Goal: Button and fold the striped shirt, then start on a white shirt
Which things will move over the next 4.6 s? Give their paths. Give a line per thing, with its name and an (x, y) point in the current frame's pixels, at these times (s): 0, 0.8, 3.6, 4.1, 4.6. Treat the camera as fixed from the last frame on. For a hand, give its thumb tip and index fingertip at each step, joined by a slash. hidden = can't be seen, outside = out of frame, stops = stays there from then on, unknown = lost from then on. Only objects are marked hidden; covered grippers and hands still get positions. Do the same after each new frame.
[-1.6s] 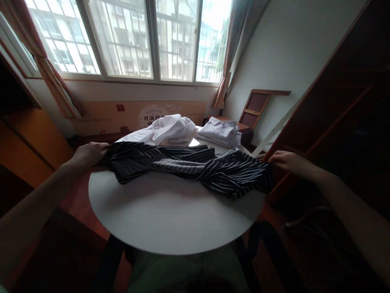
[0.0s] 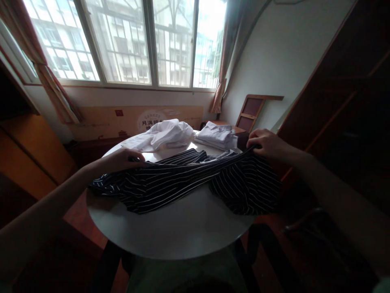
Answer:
black striped shirt: (188, 177) (193, 167) (203, 202) (203, 204) (193, 189)
right hand: (253, 148)/(249, 150) (200, 134)/(195, 132) (213, 154)/(214, 149) (218, 182)/(218, 181) (253, 132)/(253, 134)

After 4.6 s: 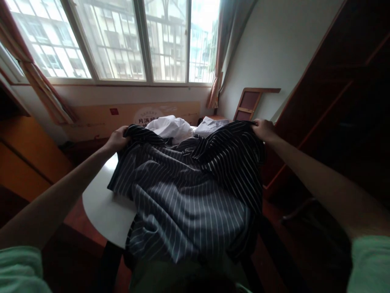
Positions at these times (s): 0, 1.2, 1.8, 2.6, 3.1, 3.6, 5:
black striped shirt: (190, 186) (194, 198) (191, 189) (185, 190) (182, 188) (179, 195) (179, 199)
left hand: (133, 139)/(134, 132) (169, 187)/(181, 182) (145, 163)/(144, 160) (110, 143)/(103, 141) (109, 141)/(105, 140) (159, 149)/(158, 148) (170, 153)/(166, 152)
right hand: (250, 126)/(249, 128) (189, 150)/(191, 146) (143, 211)/(148, 195) (180, 177)/(176, 186) (174, 248)/(175, 270) (183, 168)/(181, 167) (178, 152)/(175, 156)

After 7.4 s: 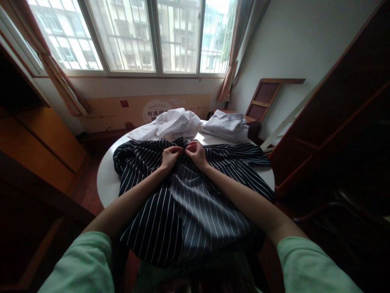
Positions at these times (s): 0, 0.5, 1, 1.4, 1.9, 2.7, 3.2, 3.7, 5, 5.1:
left hand: (182, 151)/(183, 149) (184, 150)/(184, 149) (183, 151)/(183, 151) (182, 152)/(183, 152) (181, 150)/(180, 151) (184, 157)/(182, 149) (186, 156)/(186, 158) (187, 153)/(186, 153) stops
right hand: (186, 150)/(189, 145) (187, 150)/(190, 146) (186, 151)/(189, 146) (186, 152)/(188, 147) (185, 149)/(190, 147) (196, 138)/(200, 137) (192, 148)/(192, 147) (190, 156)/(192, 156) (189, 149)/(189, 148) (189, 149)/(189, 148)

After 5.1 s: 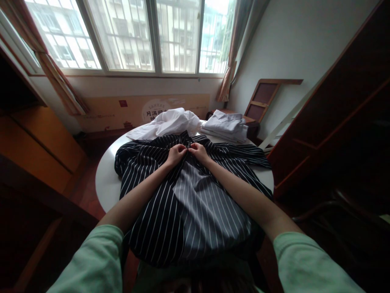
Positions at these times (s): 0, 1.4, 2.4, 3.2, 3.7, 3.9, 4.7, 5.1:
left hand: (187, 150)/(186, 150) (187, 149)/(186, 150) (186, 150)/(185, 151) (185, 150)/(184, 152) (184, 155)/(184, 154) (183, 160)/(182, 159) (191, 161)/(190, 160) (190, 159)/(189, 159)
right hand: (188, 149)/(189, 148) (189, 148)/(189, 149) (188, 151)/(188, 151) (187, 150)/(189, 150) (191, 151)/(189, 149) (192, 157)/(194, 157) (201, 135)/(199, 137) (191, 157)/(191, 159)

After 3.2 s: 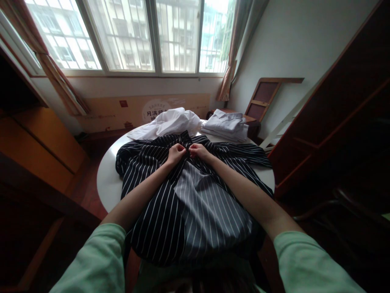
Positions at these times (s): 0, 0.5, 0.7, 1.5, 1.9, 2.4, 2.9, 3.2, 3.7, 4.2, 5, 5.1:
left hand: (186, 150)/(184, 151) (185, 154)/(185, 154) (184, 160)/(183, 158) (192, 160)/(191, 160) (191, 159)/(190, 159) stops
right hand: (188, 150)/(189, 150) (192, 150)/(190, 148) (193, 157)/(195, 156) (201, 134)/(200, 137) (192, 157)/(192, 158) (194, 155)/(194, 157) (193, 156)/(195, 158) (193, 157)/(195, 160) (194, 156)/(194, 157) (195, 156)/(195, 155) (192, 158)/(193, 157) (192, 159)/(192, 158)

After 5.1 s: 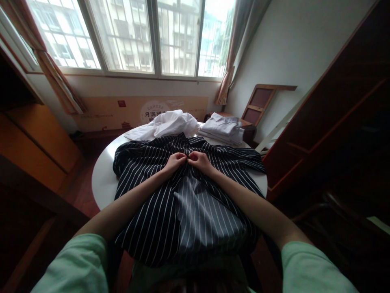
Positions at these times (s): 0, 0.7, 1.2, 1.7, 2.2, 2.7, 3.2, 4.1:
left hand: (187, 158)/(187, 158) (189, 160)/(188, 158) (189, 160)/(188, 159) (188, 160)/(188, 158) (189, 159)/(187, 159) (187, 159)/(186, 160) (187, 162)/(187, 160) (188, 169)/(186, 157)

